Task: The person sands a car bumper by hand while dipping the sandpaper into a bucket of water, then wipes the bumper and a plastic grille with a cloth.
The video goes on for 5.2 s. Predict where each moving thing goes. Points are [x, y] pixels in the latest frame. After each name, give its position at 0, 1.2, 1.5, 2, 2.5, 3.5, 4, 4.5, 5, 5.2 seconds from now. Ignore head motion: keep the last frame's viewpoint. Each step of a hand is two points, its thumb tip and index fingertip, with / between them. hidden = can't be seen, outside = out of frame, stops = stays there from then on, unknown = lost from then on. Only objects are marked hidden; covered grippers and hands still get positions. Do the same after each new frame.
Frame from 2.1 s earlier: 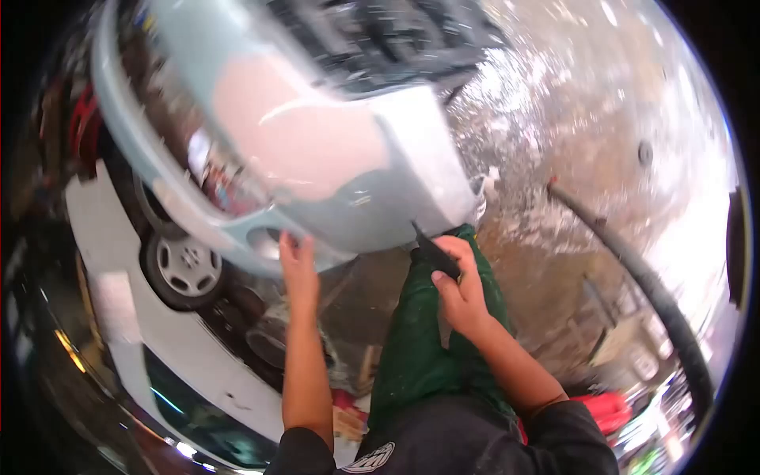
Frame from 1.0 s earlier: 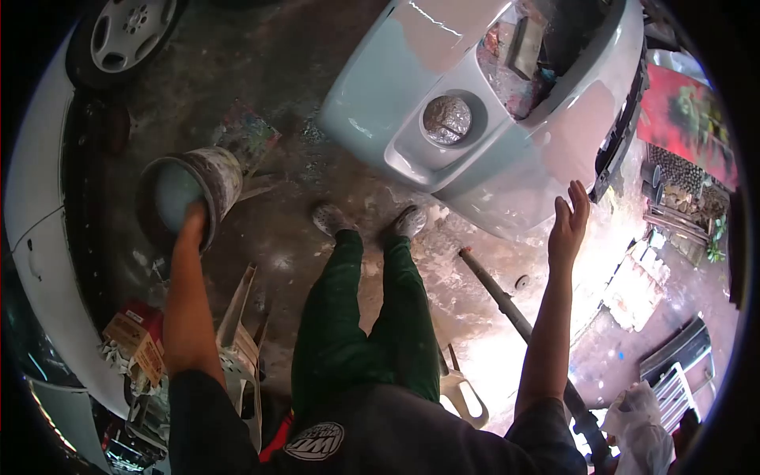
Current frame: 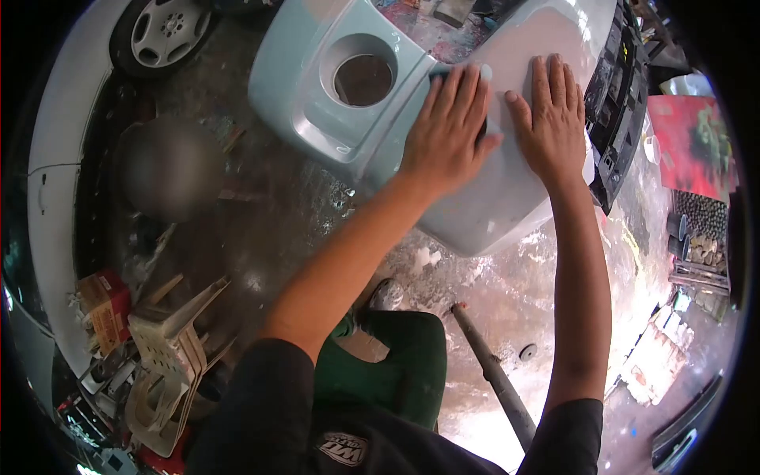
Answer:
black sandpaper pad: [465, 101] [475, 222] [495, 182] [417, 201] [396, 217] [363, 197] [356, 191] [356, 193] [321, 170] [338, 183]
left hand: [494, 146]/[478, 89] [463, 265]/[488, 243] [504, 223]/[525, 189] [451, 241]/[441, 203] [417, 234]/[395, 205] [385, 220]/[366, 186] [386, 224]/[374, 192] [381, 225]/[367, 197] [357, 193]/[324, 167] [356, 194]/[331, 171]
right hand: [510, 94]/[540, 59] [542, 92]/[557, 64] [544, 91]/[552, 61] [546, 92]/[549, 63] [551, 89]/[556, 61] [553, 83]/[562, 52] [556, 85]/[566, 53] unknown

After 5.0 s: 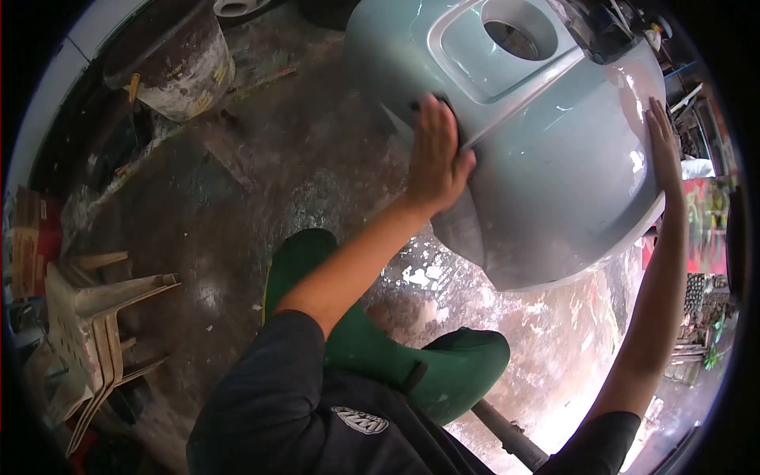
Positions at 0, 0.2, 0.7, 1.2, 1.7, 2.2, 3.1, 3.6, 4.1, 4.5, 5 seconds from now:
black sandpaper pad: [437, 110] [436, 146] hidden hidden hidden [376, 57] [395, 101] [400, 162] [391, 134] [429, 194] [407, 142]
left hand: [474, 159]/[445, 106] [462, 165]/[427, 131] [375, 96]/[364, 91] unknown

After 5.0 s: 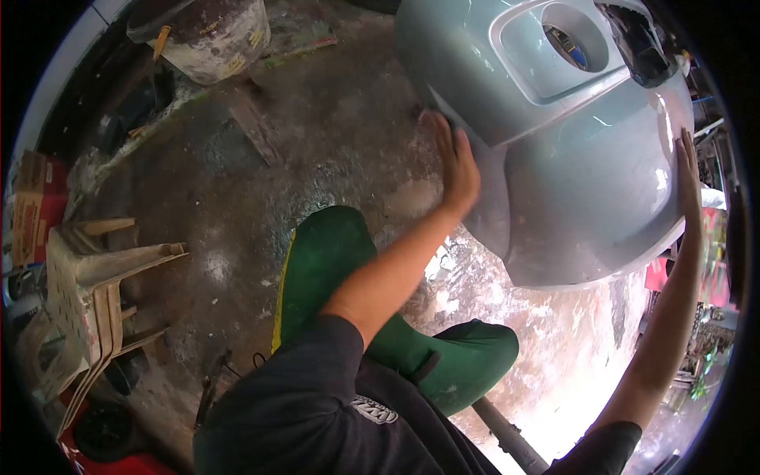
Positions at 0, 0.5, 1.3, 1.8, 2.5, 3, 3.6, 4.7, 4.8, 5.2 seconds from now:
black sandpaper pad: [451, 131] [452, 117] [465, 132] [470, 141] [442, 109] [448, 115] [461, 178] [419, 125] [423, 131] [444, 173]
left hand: [463, 130]/[435, 112] [472, 126]/[438, 104] [502, 161]/[469, 128] [497, 166]/[464, 130] [457, 116]/[432, 102] [466, 128]/[436, 109] [473, 181]/[451, 163] [440, 150]/[430, 108] [446, 159]/[435, 116] [460, 203]/[457, 161]

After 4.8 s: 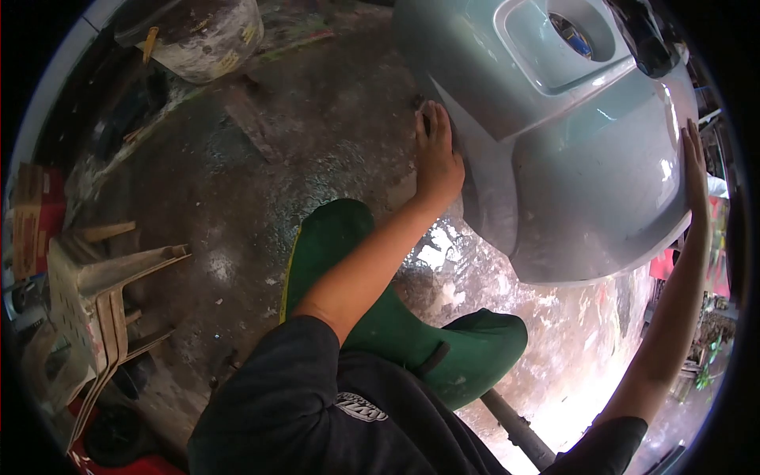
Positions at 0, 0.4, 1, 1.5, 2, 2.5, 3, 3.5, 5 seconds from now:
black sandpaper pad: [426, 122] [449, 166] [437, 155] [432, 144] [441, 168] hidden hidden hidden hidden
left hand: [451, 151]/[439, 107] [466, 196]/[463, 152] [457, 179]/[447, 141] [453, 168]/[440, 128] [461, 192]/[449, 154] [452, 187]/[444, 148] [466, 204]/[446, 167] [473, 182]/[451, 158] outside
right hand: [686, 143]/[684, 119] [686, 148]/[684, 121] [685, 146]/[683, 121] [684, 145]/[683, 119] [684, 144]/[683, 119] [685, 145]/[686, 120] [682, 123]/[688, 114] [669, 112]/[678, 109] [419, 230]/[419, 205]

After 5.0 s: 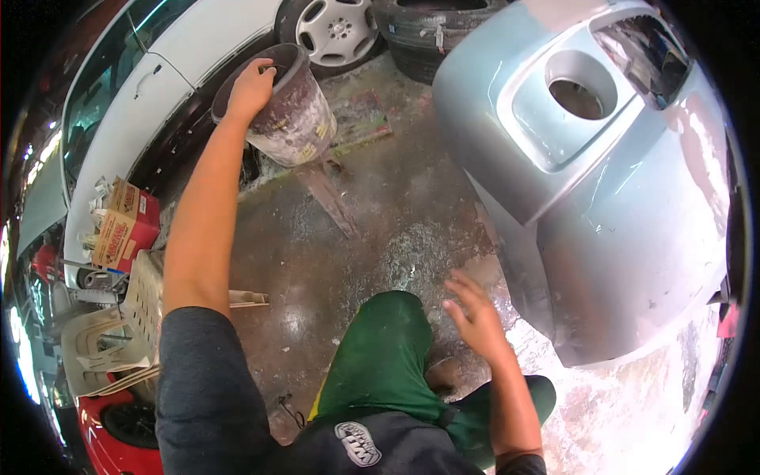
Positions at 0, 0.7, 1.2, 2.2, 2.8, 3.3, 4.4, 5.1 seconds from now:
black sandpaper pad: hidden hidden hidden [509, 305] [504, 289] [511, 312] [519, 311] [549, 311]
left hand: [271, 68]/[268, 62] [269, 75]/[273, 75] [289, 86]/[294, 97] [486, 292]/[494, 305] [497, 249]/[512, 267] [502, 251]/[518, 253] [502, 248]/[515, 263] [496, 232]/[516, 258]
right hand: [447, 306]/[450, 284] [429, 311]/[430, 295] [436, 292]/[445, 275] [496, 297]/[506, 297] [508, 285]/[506, 284] [516, 314]/[509, 301] [512, 287]/[523, 314] [541, 304]/[550, 327]

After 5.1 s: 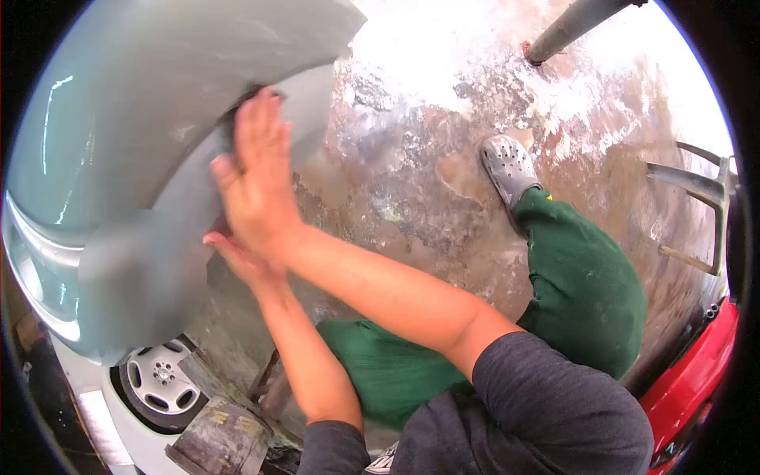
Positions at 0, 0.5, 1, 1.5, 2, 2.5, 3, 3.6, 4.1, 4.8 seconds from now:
black sandpaper pad: [246, 113] [172, 3] outside [228, 12] outside [152, 165] [209, 66] [161, 191] [125, 244] [293, 150]
left hand: [198, 242]/[222, 190] [198, 244]/[220, 197] [196, 244]/[212, 200] [199, 244]/[215, 199] [201, 245]/[215, 200] [200, 241]/[215, 198] [214, 243]/[220, 205] [205, 241]/[217, 200] [221, 225]/[243, 192] [219, 226]/[243, 193]
right hand: [236, 136]/[280, 87] [176, 91]/outside [207, 45]/outside [193, 73]/outside [191, 34]/outside [179, 201]/[150, 133] [187, 153]/[178, 81] [185, 228]/[174, 161] [182, 289]/[127, 253] [295, 192]/[288, 151]

